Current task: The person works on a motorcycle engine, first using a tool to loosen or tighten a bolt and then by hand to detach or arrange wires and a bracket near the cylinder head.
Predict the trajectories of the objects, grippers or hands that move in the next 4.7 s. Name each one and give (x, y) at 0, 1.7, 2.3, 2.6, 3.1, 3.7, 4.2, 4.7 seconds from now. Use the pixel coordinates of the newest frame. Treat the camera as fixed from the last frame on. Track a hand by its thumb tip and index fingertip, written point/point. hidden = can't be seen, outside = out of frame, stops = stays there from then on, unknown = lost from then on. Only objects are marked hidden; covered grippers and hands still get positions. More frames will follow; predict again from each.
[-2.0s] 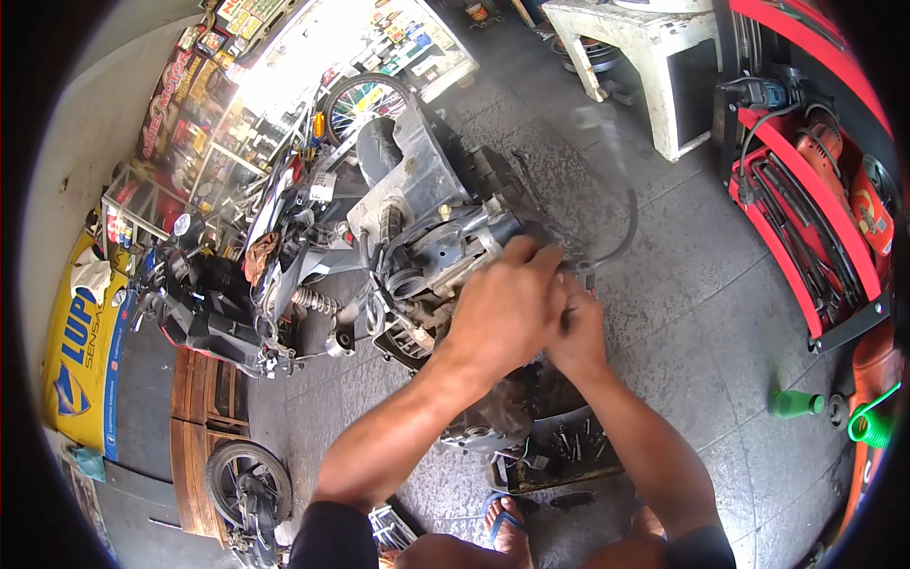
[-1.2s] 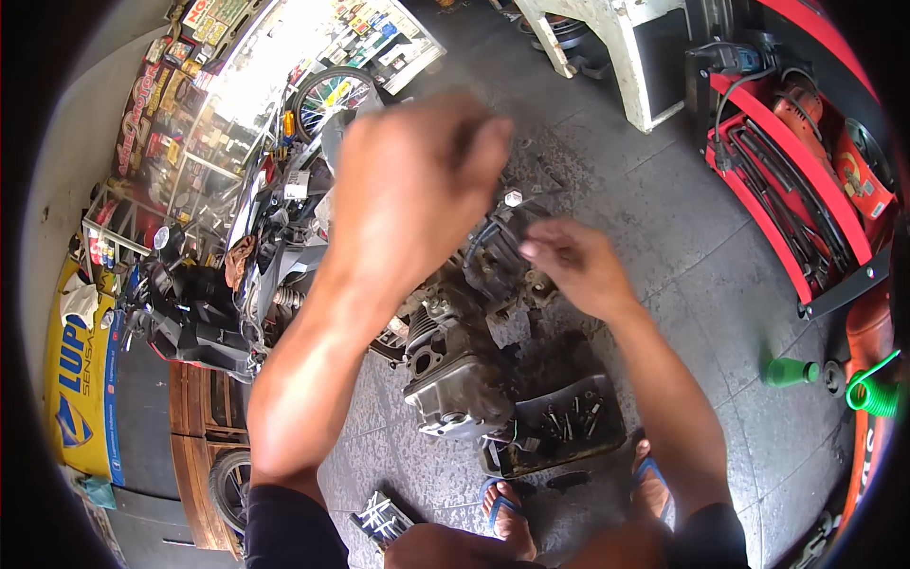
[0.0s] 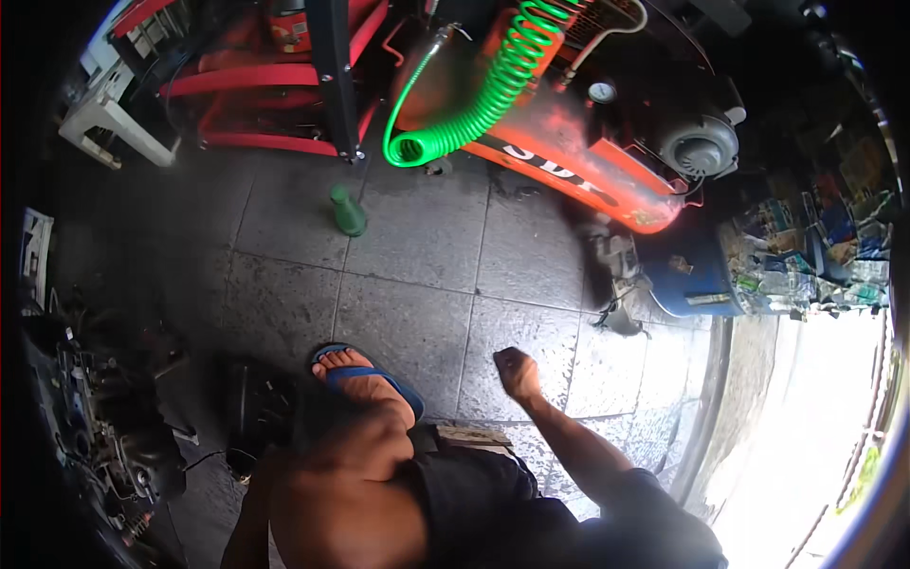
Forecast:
black rubber gasket loop: hidden hidden hidden hidden hidden (412, 324) (451, 309) (429, 324)
small dark plastic cover: hidden (624, 253) (499, 284) (424, 302) (424, 302) hidden hidden hidden
narrow beige plastic engine shroud: (621, 313) (621, 313) (621, 317) (600, 303) (491, 290) stops
left hand: (304, 461)/(294, 467) (357, 489)/(349, 497) (359, 491)/(351, 498) (358, 490)/(348, 496) (379, 488)/(371, 491) (446, 483)/(445, 487) (421, 479)/(424, 483) (311, 517)/(321, 529)
right hand: (496, 360)/(502, 359) (611, 271)/(625, 253) (638, 280)/(653, 283) (577, 307)/(592, 306) (442, 310)/(446, 301) (407, 299)/(425, 314) (463, 314)/(470, 311) (470, 303)/(478, 303)

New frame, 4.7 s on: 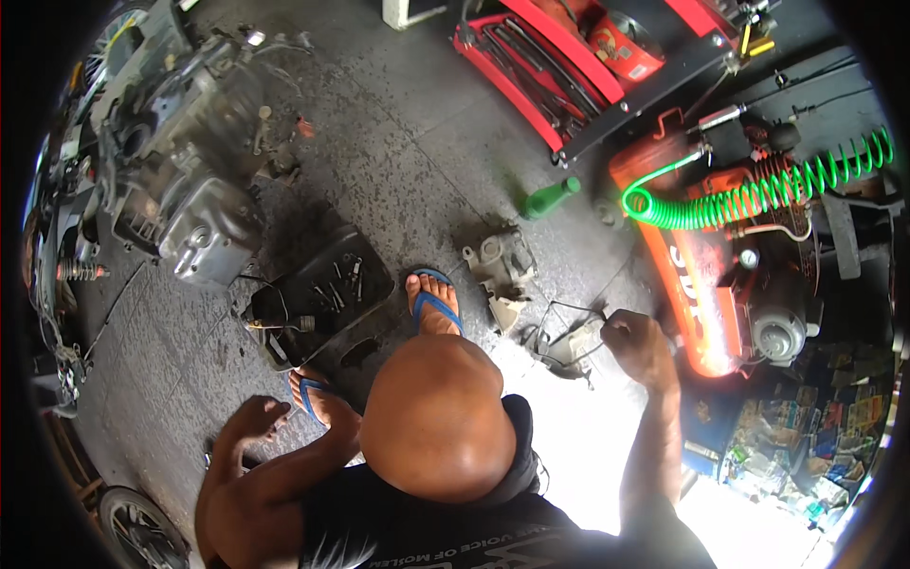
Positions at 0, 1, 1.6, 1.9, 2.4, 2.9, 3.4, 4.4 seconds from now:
black rubber gasket loop: (569, 324) (263, 263) (224, 252) (250, 251) (244, 236) (239, 233) (229, 244) (227, 283)
left hand: (287, 404)/(284, 421) (214, 251)/(224, 246) (153, 232)/(152, 234) (223, 280)/(225, 271) (240, 280)/(239, 272) (232, 289)/(231, 285) (225, 309)/(211, 296) (190, 304)/(188, 295)
right hand: (612, 331)/(615, 335) (350, 266)/(351, 266) (284, 231)/(286, 230) (288, 235)/(291, 228) (292, 235)/(290, 229) (294, 240)/(291, 230) (292, 255)/(293, 228) (265, 231)/(268, 218)

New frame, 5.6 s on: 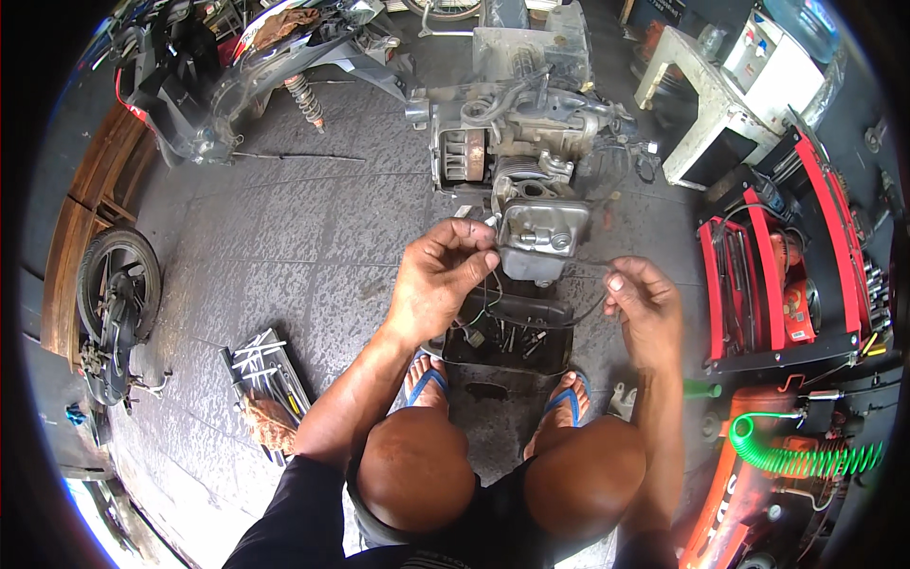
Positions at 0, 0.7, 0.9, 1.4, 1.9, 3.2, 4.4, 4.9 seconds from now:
black rubber gasket loop: (549, 290) (545, 262) (547, 265) (545, 271) (546, 280) (561, 291) (522, 256) (519, 240)
left hand: (493, 259)/(490, 241) (489, 215)/(487, 205) (486, 212)/(486, 204) (483, 219)/(483, 209) (476, 229)/(476, 214) (492, 244)/(491, 225) (559, 213)/(565, 195) (523, 172)/(520, 166)
right hand: (611, 278)/(611, 266) (615, 239)/(609, 231) (619, 241)/(612, 230) (626, 247)/(620, 236) (625, 261)/(616, 243) (639, 292)/(633, 265) (563, 290)/(560, 283) (559, 286)/(556, 278)

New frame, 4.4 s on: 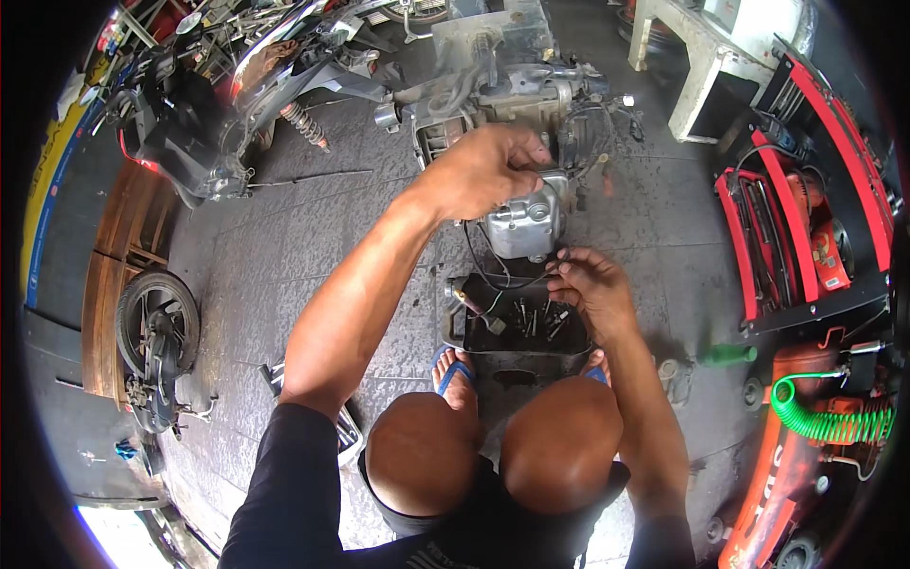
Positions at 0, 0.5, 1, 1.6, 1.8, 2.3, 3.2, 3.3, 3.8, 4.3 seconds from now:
black rubber gasket loop: (512, 235) (509, 220) (521, 229) (520, 226) (522, 226) (523, 224) (541, 221) (534, 219) (528, 219) (524, 217)
left hand: (536, 185)/(541, 166) (493, 152)/(491, 146) (490, 270)/(489, 264) (488, 265)/(485, 261) (488, 265)/(485, 262) (482, 267)/(465, 237) (496, 236)/(495, 228) (489, 222)/(488, 218) (482, 203)/(480, 198) (475, 190)/(473, 190)
right hand: (564, 264)/(560, 257) (562, 260)/(559, 253) (565, 262)/(563, 256) (564, 261)/(560, 254) (564, 263)/(560, 255) (567, 268)/(565, 255) (596, 222)/(597, 210) (582, 215)/(583, 204) (579, 199)/(578, 186) (573, 185)/(573, 174)

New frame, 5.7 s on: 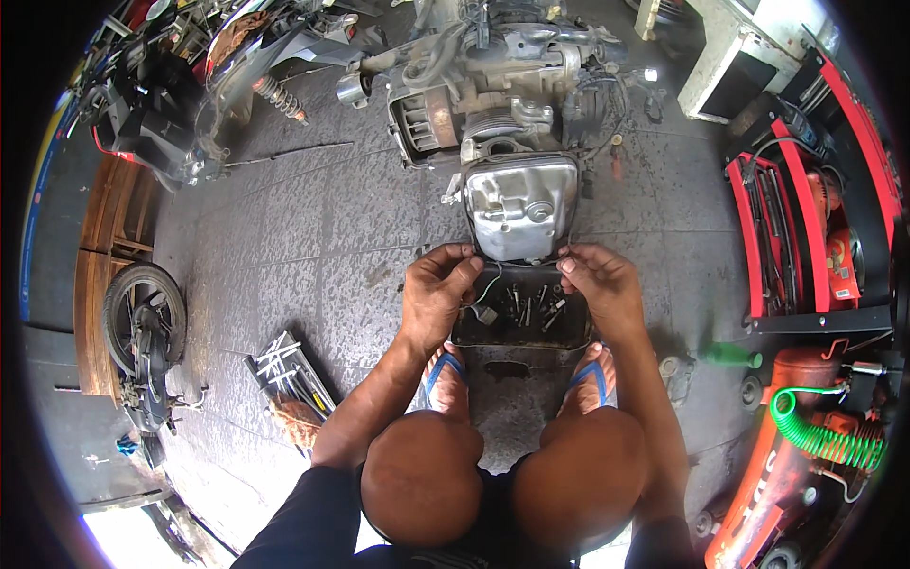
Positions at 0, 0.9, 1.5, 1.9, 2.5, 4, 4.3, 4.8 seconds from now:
black rubber gasket loop: (520, 213) (531, 234) (517, 232) (509, 231) (500, 233) (557, 218) (557, 222) (563, 218)
left hand: (475, 261)/(476, 260) (483, 248)/(484, 249) (476, 244)/(474, 243) (467, 242)/(465, 237) (453, 240)/(454, 233) (511, 234)/(513, 228) stops
right hand: (563, 262)/(560, 253) (568, 238)/(572, 239) (549, 226)/(549, 222) (541, 230)/(537, 223) (538, 239)/(536, 232) (617, 243)/(613, 229) (616, 243)/(611, 229) (624, 243)/(619, 228)

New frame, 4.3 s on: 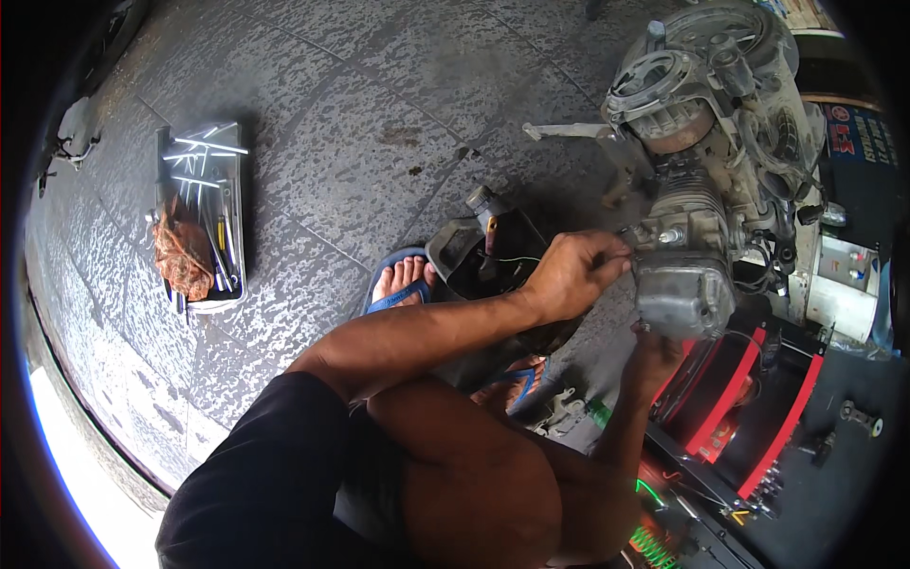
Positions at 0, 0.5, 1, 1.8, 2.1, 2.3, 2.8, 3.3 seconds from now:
black rubber gasket loop: (640, 277) (646, 279) (655, 285) (687, 275) (696, 268) (675, 260) (650, 272) hidden
left hand: (623, 265)/(621, 256) (627, 267)/(625, 256) (630, 274)/(632, 264) (647, 265)/(670, 251) (680, 246)/(717, 248) (646, 230)/(669, 222) (616, 268)/(618, 259) (338, 185)/(327, 167)
right hand: (650, 323)/(655, 311) (652, 325)/(657, 312) (657, 330)/(663, 319) (701, 337)/(707, 326) (744, 334)/(748, 323) (756, 335)/(757, 324) (721, 383)/(723, 376) (542, 465)/(537, 462)

